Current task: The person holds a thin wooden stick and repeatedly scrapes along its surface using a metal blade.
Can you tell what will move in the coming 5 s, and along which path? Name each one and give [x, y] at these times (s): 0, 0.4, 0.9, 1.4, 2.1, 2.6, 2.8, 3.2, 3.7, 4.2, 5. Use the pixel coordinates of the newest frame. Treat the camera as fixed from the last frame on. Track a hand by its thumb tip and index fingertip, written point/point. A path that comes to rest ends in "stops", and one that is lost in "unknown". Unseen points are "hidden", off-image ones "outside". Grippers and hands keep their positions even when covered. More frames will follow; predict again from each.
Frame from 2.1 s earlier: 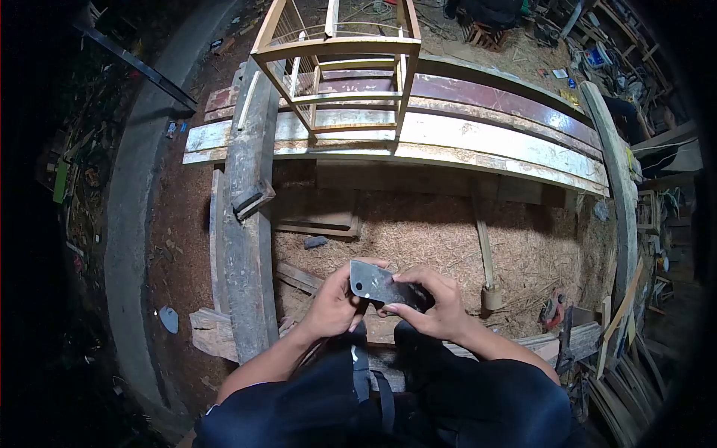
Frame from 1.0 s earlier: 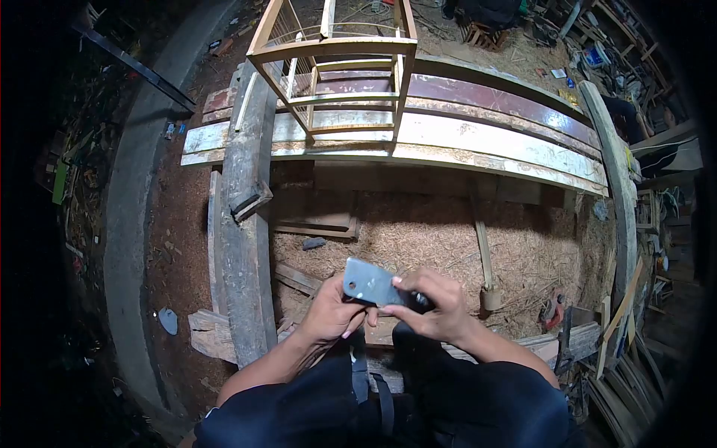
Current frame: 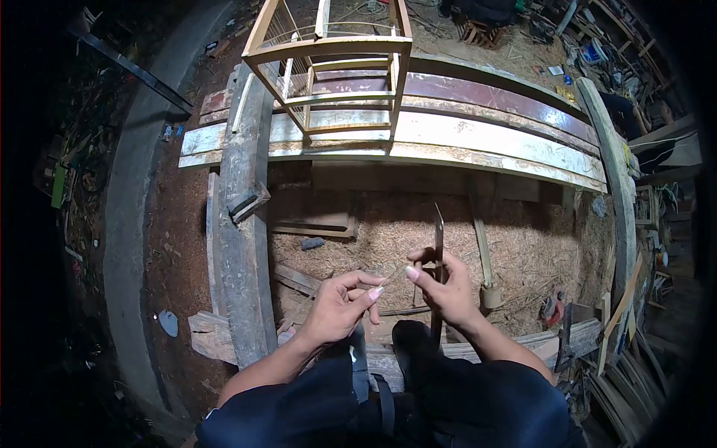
metal cleaver blade: [438, 267] [428, 275] [437, 269] [461, 257] [437, 268] [400, 258] [400, 253] [394, 265] [399, 263] [396, 263] [391, 271]
thin wooden stick: [374, 288] [377, 293] [374, 302] [357, 298] [349, 295] [354, 305] [345, 302] [339, 308] [342, 311] stops
left hand: [378, 291]/[386, 284] [382, 295]/[389, 286] [390, 296]/[396, 284] [377, 284]/[386, 271] [368, 271]/[379, 247] [376, 276]/[386, 272] [367, 270]/[374, 271] [364, 273]/[375, 259] [365, 286]/[380, 258] [365, 285]/[378, 275] [363, 277]/[373, 266]
right hand: [410, 267]/[418, 253] [404, 271]/[396, 276] [421, 259]/[418, 266] [458, 229]/[431, 247] [455, 255]/[414, 245] [395, 279]/[390, 237] [395, 280]/[388, 239] [389, 291]/[379, 253] [395, 289]/[388, 249] [393, 287]/[390, 246] [392, 292]/[384, 253]

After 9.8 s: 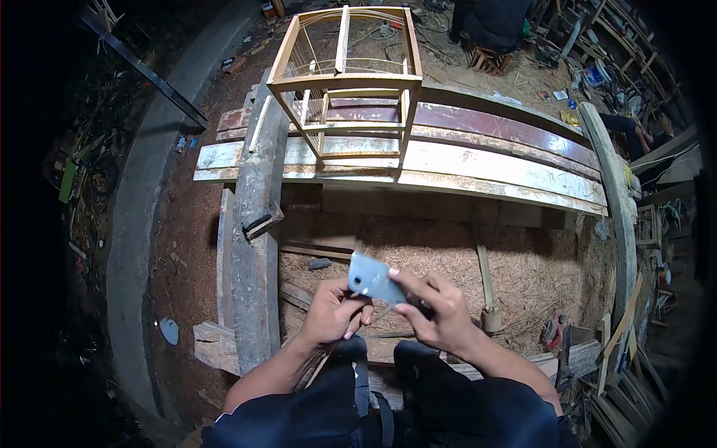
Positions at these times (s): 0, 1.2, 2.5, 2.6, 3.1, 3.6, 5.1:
metal cleaver blade: [399, 289] [395, 296] [401, 292] [400, 292] [397, 293] [407, 289] [417, 280]
right hand: [399, 313]/[392, 277] [394, 314]/[390, 278] [401, 312]/[398, 275] [402, 312]/[396, 276] [396, 313]/[389, 280] [402, 307]/[397, 271] [420, 290]/[409, 263]

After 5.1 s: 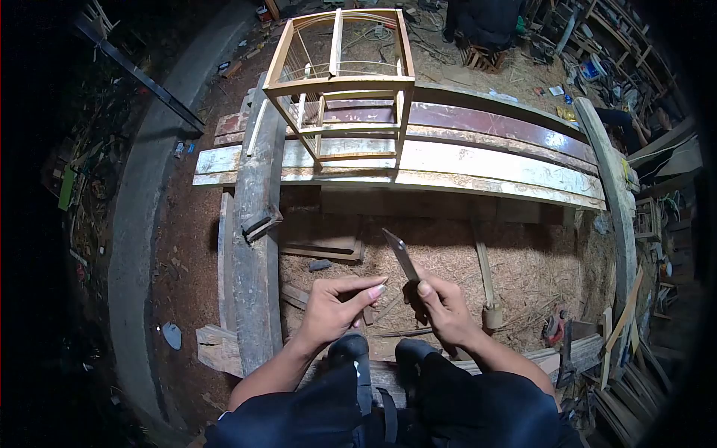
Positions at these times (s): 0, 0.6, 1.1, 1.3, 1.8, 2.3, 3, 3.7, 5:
metal cleaver blade: [414, 278] [401, 295] [403, 297] [401, 299] [403, 301] [402, 298] [406, 293] [406, 299] [406, 300]
left hand: [377, 293]/[383, 280] [372, 295]/[379, 283] [379, 303]/[385, 292] [379, 303]/[386, 292] [376, 307]/[385, 298] [375, 303]/[382, 296] [380, 307]/[387, 299] [374, 312]/[392, 286] [375, 300]/[383, 303]
right hand: [418, 287]/[406, 261] [392, 311]/[390, 264] [389, 310]/[413, 242] [392, 311]/[412, 243] [389, 310]/[424, 235] [387, 316]/[419, 239] [390, 313]/[423, 238] [392, 315]/[421, 240] [392, 320]/[412, 247]

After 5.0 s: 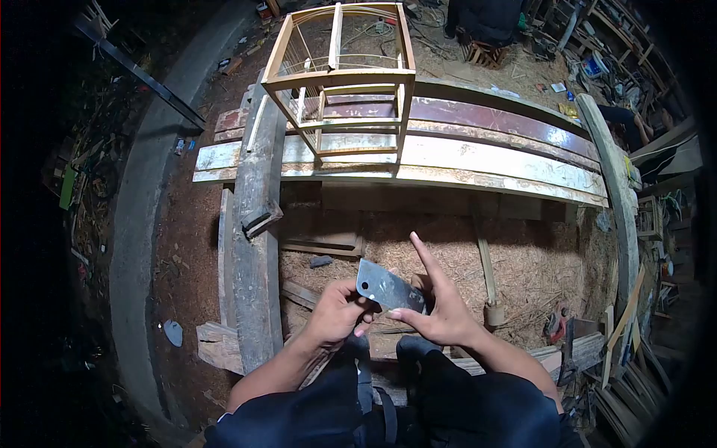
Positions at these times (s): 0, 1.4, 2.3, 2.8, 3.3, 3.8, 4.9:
left hand: [376, 296]/[384, 300] [374, 298]/[389, 286] [373, 300]/[388, 276] [375, 297]/[383, 297] [374, 304]/[384, 271] [375, 302]/[389, 286] [374, 305]/[388, 290]

